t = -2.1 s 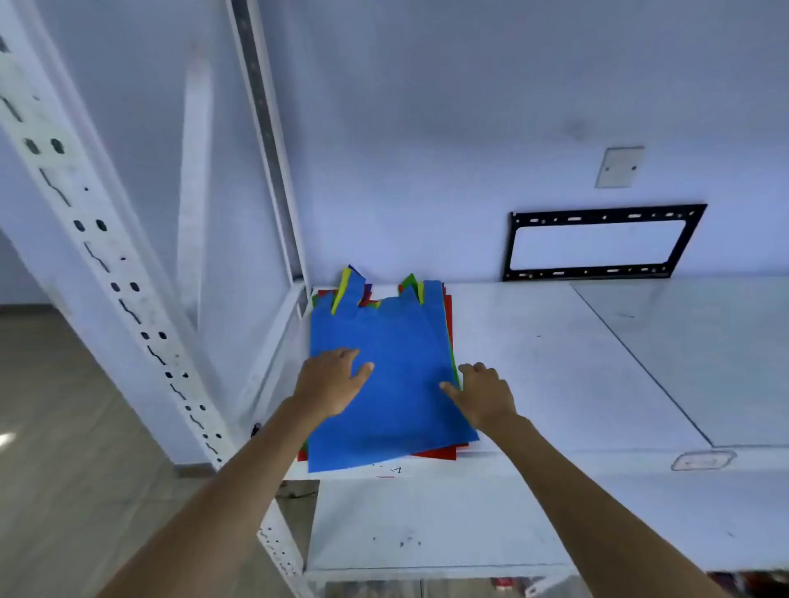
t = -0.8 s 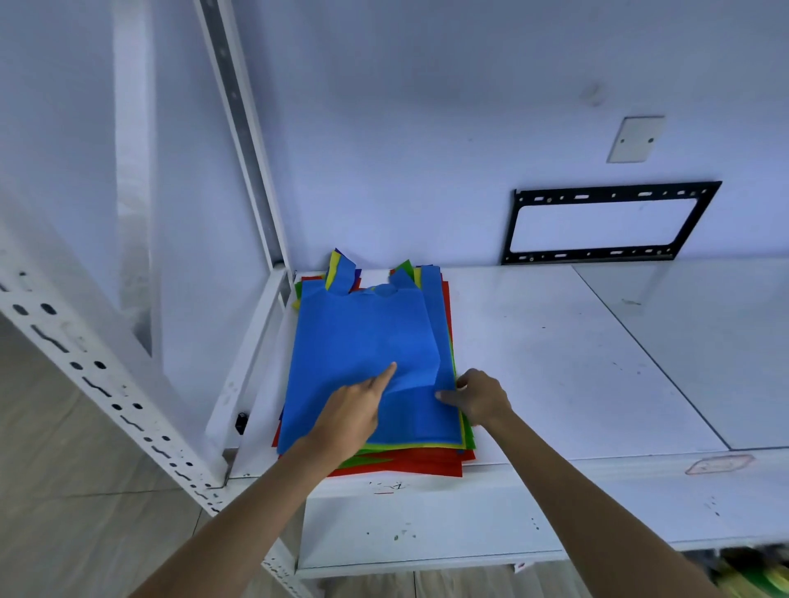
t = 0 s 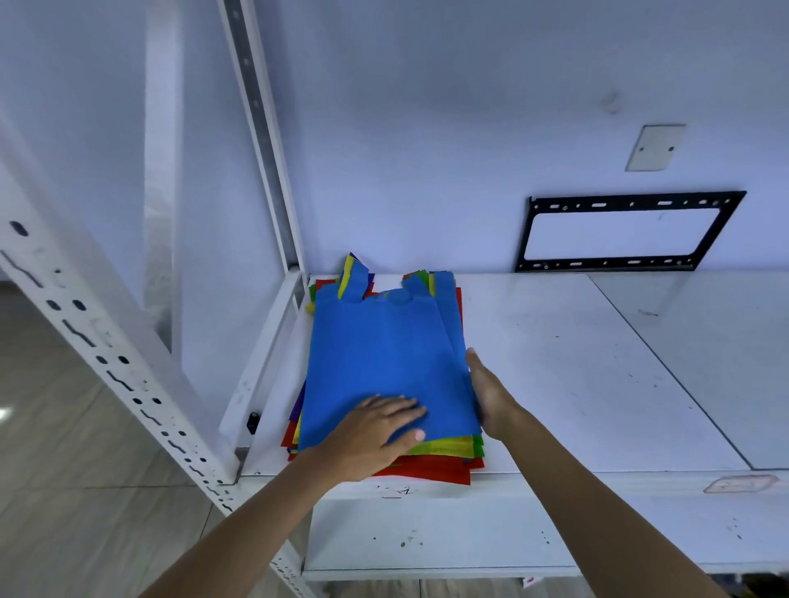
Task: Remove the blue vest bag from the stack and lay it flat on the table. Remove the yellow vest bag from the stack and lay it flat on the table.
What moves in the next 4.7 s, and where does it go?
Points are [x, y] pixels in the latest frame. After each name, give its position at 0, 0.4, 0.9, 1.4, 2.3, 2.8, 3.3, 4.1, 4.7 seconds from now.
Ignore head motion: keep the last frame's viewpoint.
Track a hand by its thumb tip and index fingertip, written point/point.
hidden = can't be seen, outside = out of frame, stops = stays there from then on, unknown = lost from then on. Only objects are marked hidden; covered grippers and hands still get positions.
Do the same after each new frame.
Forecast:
blue vest bag: [387, 363] [386, 361] [396, 364] [420, 341] [596, 264] [579, 372] [586, 377] [594, 377] [594, 377]
yellow vest bag: [441, 445] [441, 445] [441, 445] [441, 445] [441, 445] [441, 445] [441, 445] [380, 361] [370, 357]
left hand: [422, 433]/[427, 402] [326, 357]/[319, 360] [346, 368]/[348, 375] [371, 331]/[374, 341] [554, 250]/[548, 256] [531, 356]/[512, 366] [518, 354]/[500, 363] [315, 342]/[309, 355] [364, 358]/[334, 352]
right hand: [459, 349]/[440, 373] [447, 372]/[437, 367] [462, 387]/[446, 382] [502, 378]/[483, 364] [703, 291]/[677, 276] [684, 404]/[667, 391] [696, 403]/[692, 401] [444, 372]/[464, 368] [451, 373]/[472, 368]

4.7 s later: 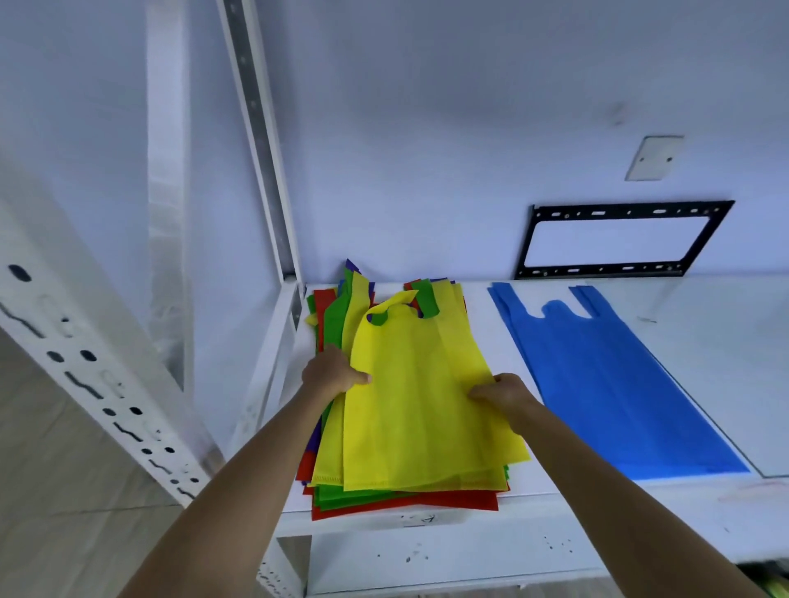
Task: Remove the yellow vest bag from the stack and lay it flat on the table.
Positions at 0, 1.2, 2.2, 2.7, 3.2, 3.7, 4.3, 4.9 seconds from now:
yellow vest bag: [417, 395] [442, 445] [712, 352] outside [757, 352] [743, 388] [728, 369] [728, 369]
left hand: [375, 375]/[341, 369] [374, 395]/[373, 394] [641, 266]/[602, 268] [731, 210]/[731, 211] [699, 304]/[682, 302] [679, 341]/[659, 342] [710, 338]/[665, 325] [474, 377]/[448, 376]
right hand: [468, 391]/[487, 383] [498, 447]/[500, 430] outside outside outside outside outside [596, 382]/[586, 369]

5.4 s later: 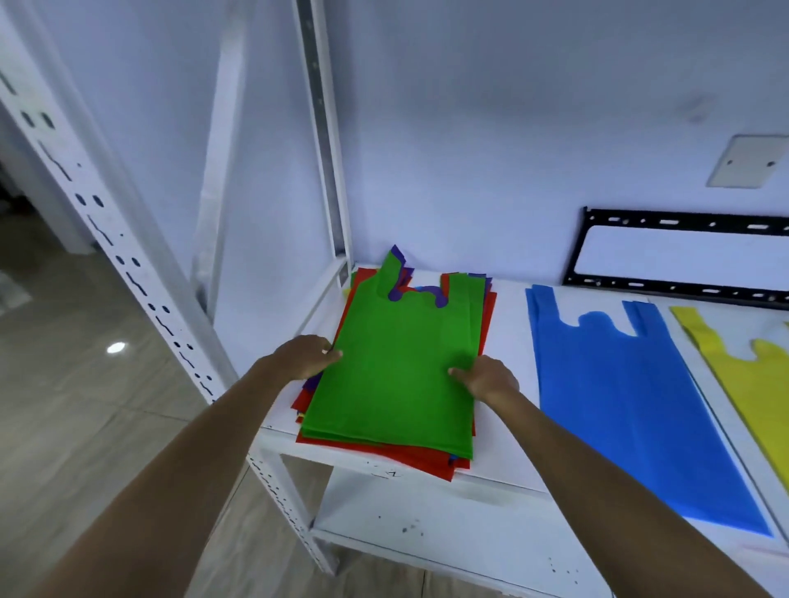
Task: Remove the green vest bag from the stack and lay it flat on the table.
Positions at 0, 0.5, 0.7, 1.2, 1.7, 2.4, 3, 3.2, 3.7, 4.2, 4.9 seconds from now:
green vest bag: [401, 364] [427, 381] [435, 384] [432, 388] [424, 391] [411, 389] [404, 387] [410, 384] [435, 401] [631, 388] outside
left hand: [340, 350]/[325, 359] [347, 320]/[337, 337] [360, 316]/[348, 334] [381, 336]/[370, 328] [378, 328]/[373, 337] [351, 332]/[351, 334] [348, 331]/[346, 330] [354, 324]/[352, 322] [384, 336]/[388, 341] [615, 300]/[640, 302] outside
right hand: [448, 367]/[466, 379] [480, 376]/[491, 392] [486, 378]/[495, 388] [469, 382]/[477, 388] [459, 395]/[467, 394] [456, 397]/[465, 382] [460, 393]/[455, 372] [452, 381]/[461, 373] [483, 405]/[488, 402] outside outside

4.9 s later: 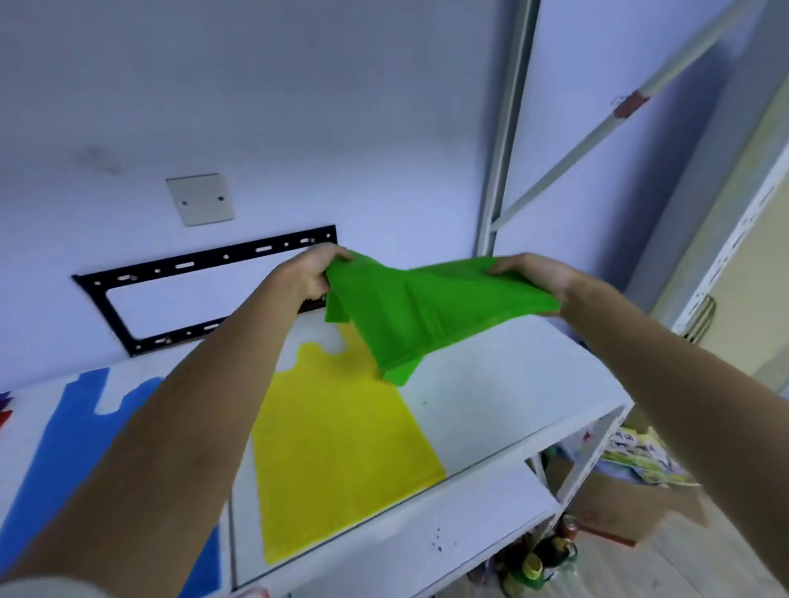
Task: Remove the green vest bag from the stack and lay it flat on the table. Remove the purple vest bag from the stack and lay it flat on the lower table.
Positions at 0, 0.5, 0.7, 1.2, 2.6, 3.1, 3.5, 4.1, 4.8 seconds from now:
green vest bag: [425, 308] [446, 307] [457, 382] [455, 379] [409, 310] stops
left hand: [352, 261]/[362, 261] [405, 305]/[395, 289] [423, 354]/[410, 337] [418, 346]/[402, 334] outside outside outside outside outside
right hand: [486, 275]/[471, 277] [521, 314]/[507, 300] [536, 366]/[525, 357] [535, 358]/[535, 349] outside outside outside outside outside

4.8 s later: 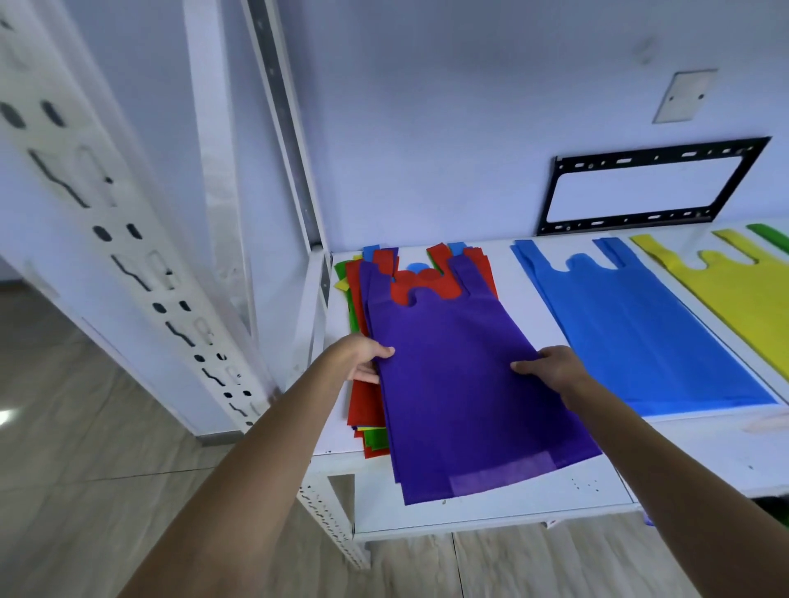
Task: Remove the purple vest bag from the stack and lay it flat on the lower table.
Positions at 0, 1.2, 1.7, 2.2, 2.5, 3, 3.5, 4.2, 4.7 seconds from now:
purple vest bag: [459, 385] [541, 560] outside [494, 507] [466, 437] [449, 476] [460, 489] stops
left hand: [397, 353]/[386, 352] [420, 463]/[416, 456] outside [422, 440]/[429, 443] [402, 380]/[410, 381] [400, 453]/[392, 437] [404, 437]/[399, 424] [474, 498]/[452, 475] [412, 387]/[399, 408]
right hand: [511, 363]/[527, 361] [625, 539]/[602, 526] outside [537, 477]/[521, 450] [503, 397]/[499, 383] [487, 476]/[477, 464] [496, 464]/[496, 455] [580, 481]/[573, 461] [563, 387]/[561, 380]

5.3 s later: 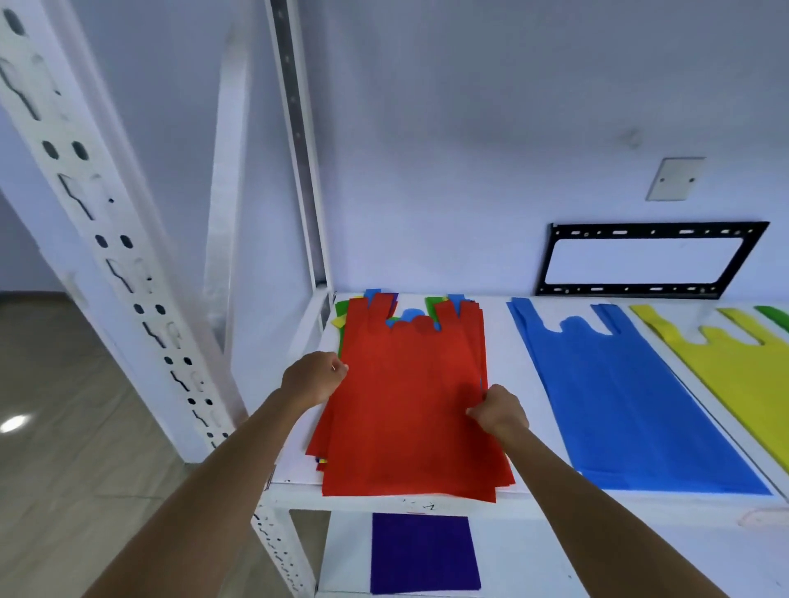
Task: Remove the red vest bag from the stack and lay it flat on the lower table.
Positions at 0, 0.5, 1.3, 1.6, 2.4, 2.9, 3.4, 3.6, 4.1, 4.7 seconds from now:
red vest bag: [407, 401] [417, 405] [417, 396] [411, 396] [423, 416] [422, 421] [429, 406] [428, 433] [502, 586] outside
left hand: [346, 359]/[340, 367] [352, 385]/[337, 378] [360, 374]/[348, 377] [348, 365]/[344, 377] [382, 412]/[372, 406] [369, 383]/[365, 380] [386, 379]/[385, 378] [394, 388]/[394, 380] [464, 596]/[448, 561] outside
right hand: [469, 407]/[483, 402] [477, 406]/[482, 409] [482, 389]/[485, 399] [473, 384]/[482, 392] [496, 425]/[508, 423] [498, 429]/[498, 427] [513, 442]/[508, 440] [536, 460]/[530, 454] outside outside

